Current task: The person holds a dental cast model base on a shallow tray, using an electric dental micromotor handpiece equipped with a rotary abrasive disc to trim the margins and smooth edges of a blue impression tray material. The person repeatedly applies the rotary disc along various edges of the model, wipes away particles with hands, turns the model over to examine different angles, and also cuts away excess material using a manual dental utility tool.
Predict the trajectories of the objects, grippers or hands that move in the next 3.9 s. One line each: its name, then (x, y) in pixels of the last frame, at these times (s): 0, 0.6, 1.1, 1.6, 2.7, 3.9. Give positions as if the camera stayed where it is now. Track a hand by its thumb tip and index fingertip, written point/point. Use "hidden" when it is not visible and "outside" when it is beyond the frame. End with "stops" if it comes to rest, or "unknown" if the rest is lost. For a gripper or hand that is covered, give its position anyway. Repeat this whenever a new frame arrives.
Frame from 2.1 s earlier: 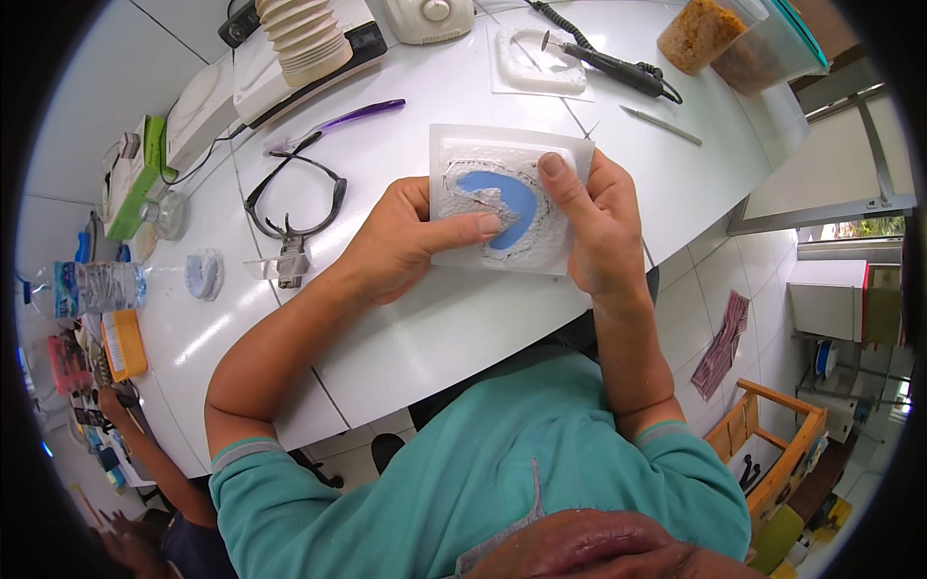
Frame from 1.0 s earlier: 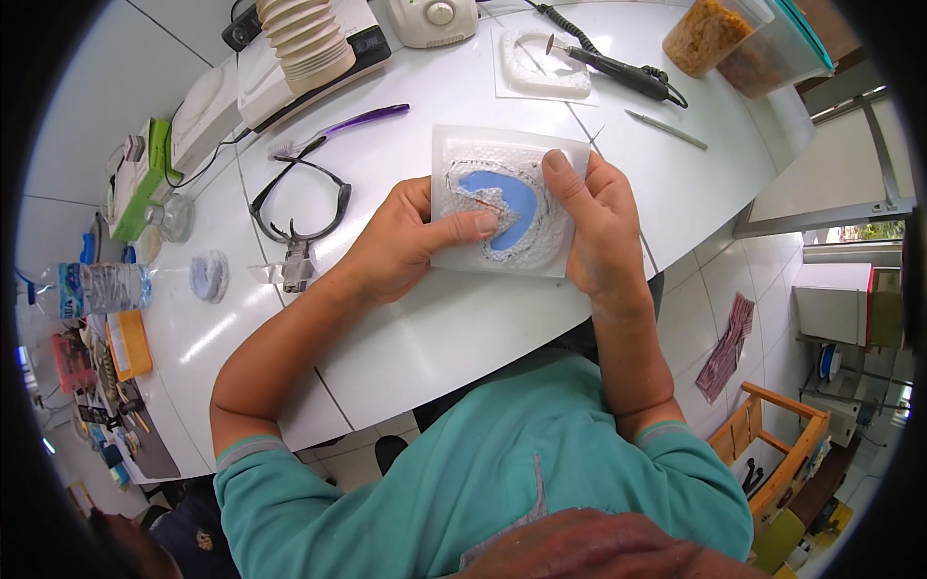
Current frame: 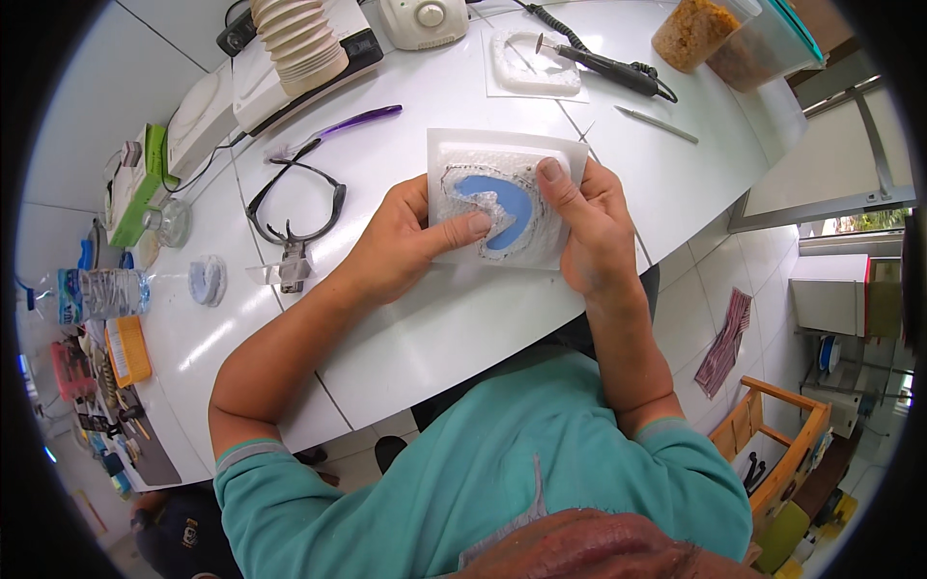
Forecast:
square plastic sheet with blue dental model: (504, 198) (474, 192) (476, 194) (491, 168) (504, 187) (501, 167)
left hand: (486, 223)/(493, 190) (468, 199)/(477, 160) (469, 193)/(477, 166) (467, 203)/(474, 156) (470, 208)/(484, 163) (473, 211)/(476, 151)
right hand: (549, 159)/(516, 154) (538, 181)/(515, 165) (537, 178)/(516, 164) (559, 164)/(537, 143) (551, 169)/(511, 164) (542, 152)/(535, 137)

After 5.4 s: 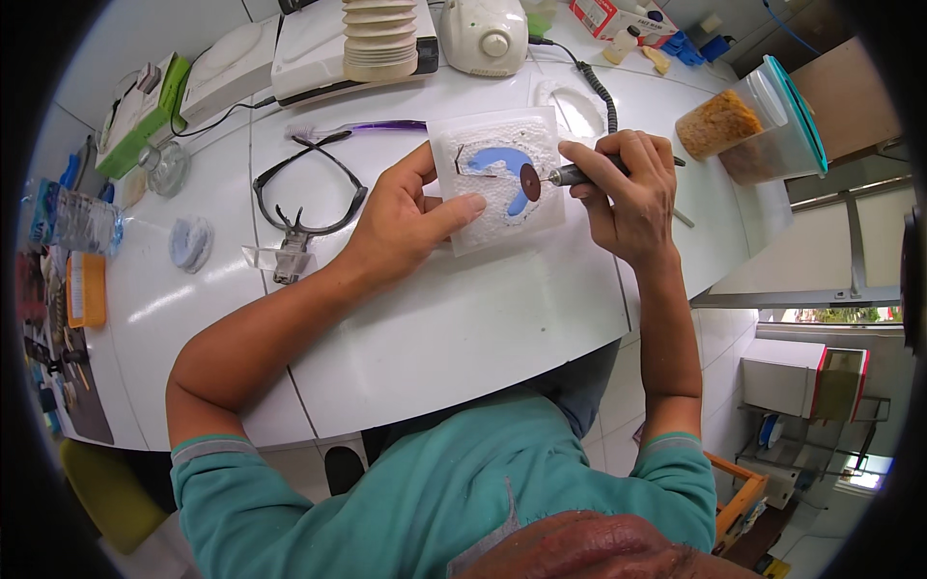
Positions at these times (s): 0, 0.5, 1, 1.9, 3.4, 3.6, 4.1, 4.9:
black micromotor handpiece with abrasive disc: (597, 171) (592, 173) (613, 174) (655, 191) (615, 180) stops
right hand: (569, 184)/(566, 147) (561, 186)/(558, 151) (582, 180)/(589, 141) (637, 182)/(643, 184) (566, 184)/(602, 172) stops

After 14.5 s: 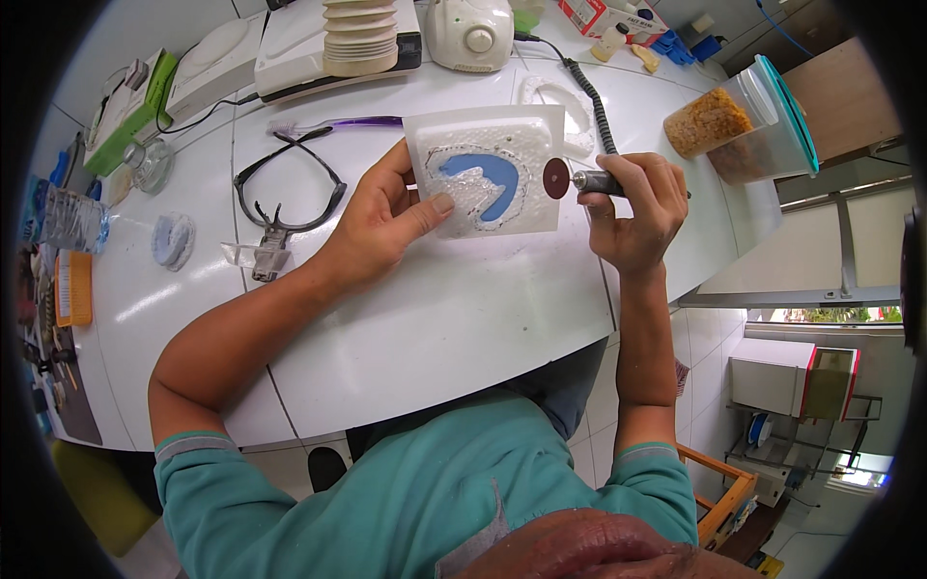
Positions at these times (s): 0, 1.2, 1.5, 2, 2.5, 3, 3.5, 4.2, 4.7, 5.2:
square plastic sheet with blue dental model: (487, 172) (488, 186) (488, 185) (490, 187) (491, 188) (492, 188) (492, 188) (491, 186) (478, 194) (478, 199)
black micromotor handpiece with abrasive disc: (620, 184) (582, 192) (581, 191) (580, 193) (583, 189) (581, 189) (583, 189) (609, 162) (618, 154) (619, 153)
left hand: (450, 201)/(456, 142) (463, 208)/(471, 158) (464, 207)/(472, 158) (461, 211)/(472, 160) (460, 206)/(471, 165) (459, 203)/(470, 166) (458, 204)/(470, 167) (457, 205)/(468, 159) (432, 200)/(456, 155) (441, 208)/(461, 164)
right hand: (567, 190)/(601, 161) (530, 207)/(565, 177) (530, 207)/(565, 178) (527, 208)/(563, 176) (531, 205)/(565, 175) (532, 203)/(565, 172) (532, 203)/(563, 173) (594, 157)/(592, 133) (603, 152)/(604, 127) (606, 156)/(603, 126)

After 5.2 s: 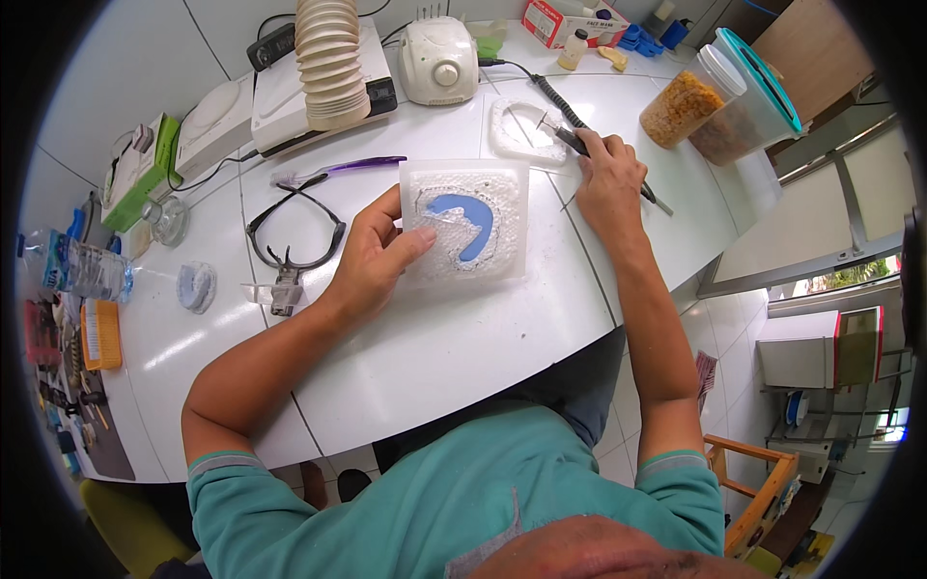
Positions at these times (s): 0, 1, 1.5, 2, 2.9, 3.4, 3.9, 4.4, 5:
square plastic sheet with blue dental model: (463, 221) (469, 215) (481, 236) (478, 238) (471, 244) (474, 251) (460, 234) (453, 204) (445, 208)
left hand: (430, 234)/(445, 192) (429, 230)/(444, 187) (445, 241)/(464, 214) (448, 239)/(470, 211) (466, 248)/(470, 219) (467, 249)/(470, 225) (450, 224)/(452, 205) (458, 237)/(453, 201) (456, 234)/(459, 212)
right hand: (586, 162)/(579, 133) (584, 144)/(592, 116) (514, 214)/(488, 201) (514, 212)/(483, 203) (490, 226)/(488, 228) (488, 218)/(485, 227) (515, 196)/(492, 201) (504, 215)/(483, 190) (491, 235)/(468, 195)

